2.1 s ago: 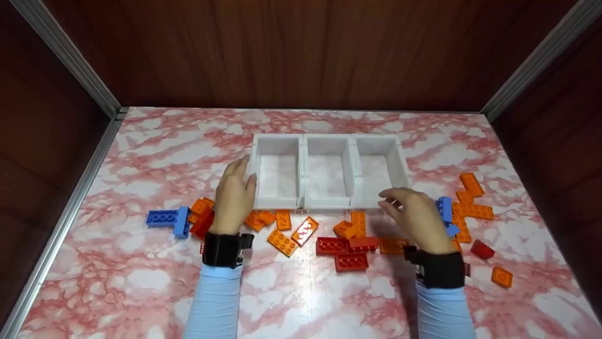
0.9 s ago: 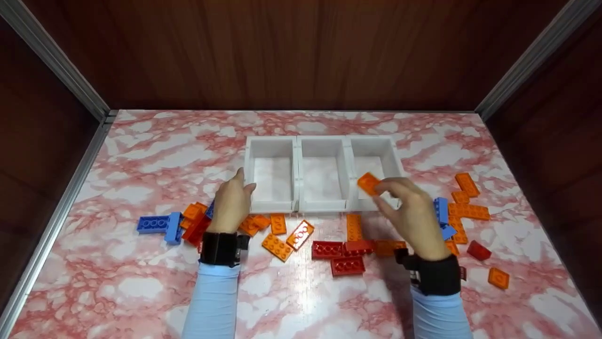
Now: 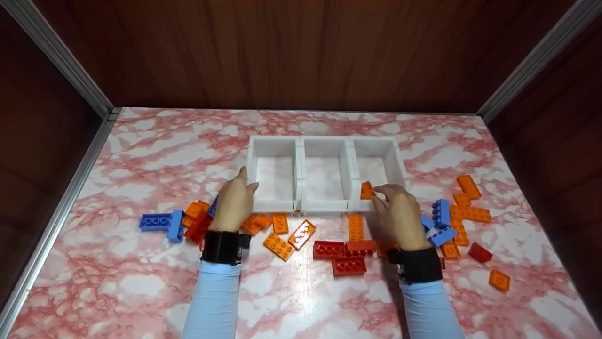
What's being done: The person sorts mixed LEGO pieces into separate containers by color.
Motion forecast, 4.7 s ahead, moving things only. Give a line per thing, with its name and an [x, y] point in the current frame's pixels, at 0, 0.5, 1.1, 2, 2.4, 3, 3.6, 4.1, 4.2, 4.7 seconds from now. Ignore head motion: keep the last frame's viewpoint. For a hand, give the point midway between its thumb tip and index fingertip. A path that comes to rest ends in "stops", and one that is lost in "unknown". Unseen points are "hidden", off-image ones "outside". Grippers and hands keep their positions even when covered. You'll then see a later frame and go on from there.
long orange brick: [356, 227] [356, 227] [354, 223] [336, 227] [340, 226] [386, 198] [379, 194] [364, 190] [364, 190] hidden
right hand: [378, 191] [379, 195] [355, 220] [339, 225] [344, 224] [389, 196] [377, 189] [374, 193] [376, 193] [371, 213]

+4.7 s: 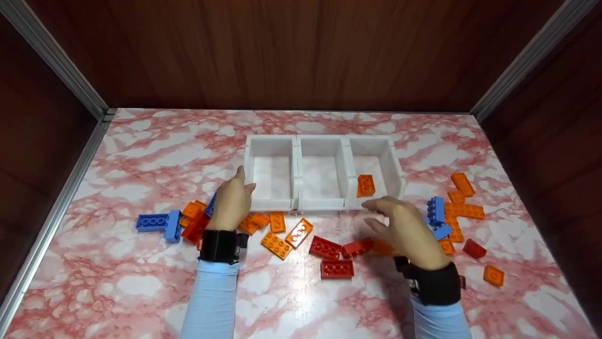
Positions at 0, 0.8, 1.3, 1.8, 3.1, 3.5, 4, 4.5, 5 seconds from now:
long red brick: [357, 248] [355, 247] [344, 240] [340, 193] [315, 166] stops
long red brick: [325, 248] [325, 248] [325, 248] [325, 248] [325, 248] [325, 248] [318, 247] [314, 247] [329, 225]
right hand: [368, 211] [369, 251] [358, 243] [354, 201] [336, 174] [336, 227] [326, 251] [320, 249] [331, 228]

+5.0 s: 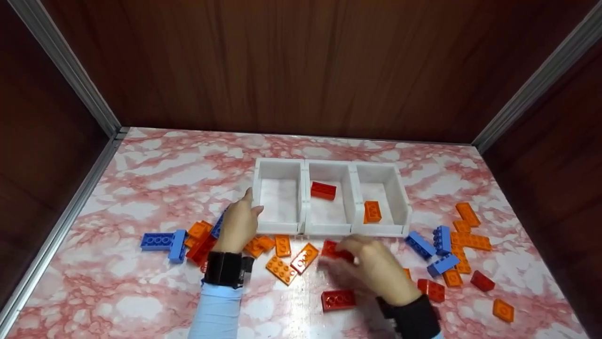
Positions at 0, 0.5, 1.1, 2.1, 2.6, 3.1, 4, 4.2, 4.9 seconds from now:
long red brick: [336, 250] [332, 201] [328, 205] stops
long orange brick: [406, 274] [406, 274] [406, 274] [406, 274] [394, 277] [398, 209] [369, 191] stops
right hand: [338, 254] [335, 202] [330, 201] [401, 262] [398, 276] [401, 212] [374, 187] [381, 180] [400, 176]

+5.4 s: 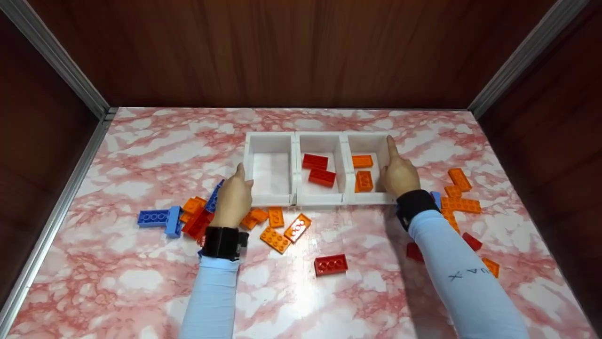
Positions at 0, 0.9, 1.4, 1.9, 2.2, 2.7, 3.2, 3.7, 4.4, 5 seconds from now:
long blue brick: [173, 221] [173, 221] [175, 215] [176, 217] [176, 217] [183, 194] [265, 171] [281, 183] stops
left hand: [252, 168] [186, 203] [183, 211] [184, 213] [182, 214] [188, 189] [266, 164] [283, 179] [191, 172] [173, 205]

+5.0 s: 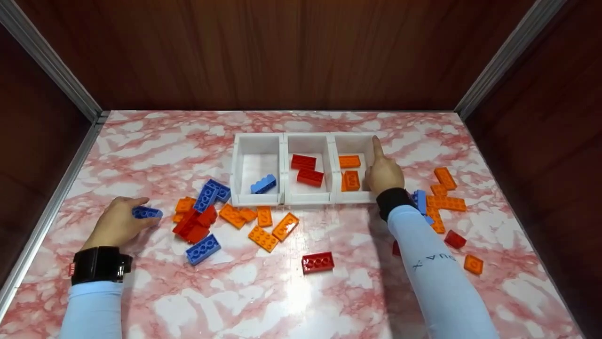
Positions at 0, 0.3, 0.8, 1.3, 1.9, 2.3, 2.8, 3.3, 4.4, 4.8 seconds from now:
long blue brick: [147, 213] [149, 212] [194, 164] [266, 156] [270, 168] [264, 168] stops
long blue brick: [205, 198] [205, 198] [205, 198] [205, 198] [205, 198] [205, 198] [205, 198] [207, 192] [255, 179] [254, 179]
left hand: [162, 205] [161, 205] [207, 159] [275, 154] [274, 161] [252, 152] [212, 180] [213, 189] [258, 169] [254, 173]

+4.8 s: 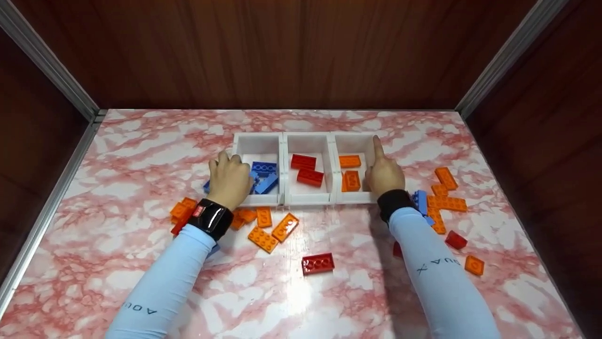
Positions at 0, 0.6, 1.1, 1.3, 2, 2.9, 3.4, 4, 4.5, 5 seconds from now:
long blue brick: [203, 250] [203, 250] [203, 250] [204, 247] [226, 204] [266, 150] [260, 156] stops
long blue brick: [208, 186] [208, 186] [208, 186] [208, 186] [208, 186] [208, 186] [208, 186] [208, 186] [220, 198] [204, 153]
left hand: [254, 173] [222, 187] [217, 232] [215, 241] [237, 200] [271, 145] [257, 129] [223, 182] [223, 199] [213, 152]

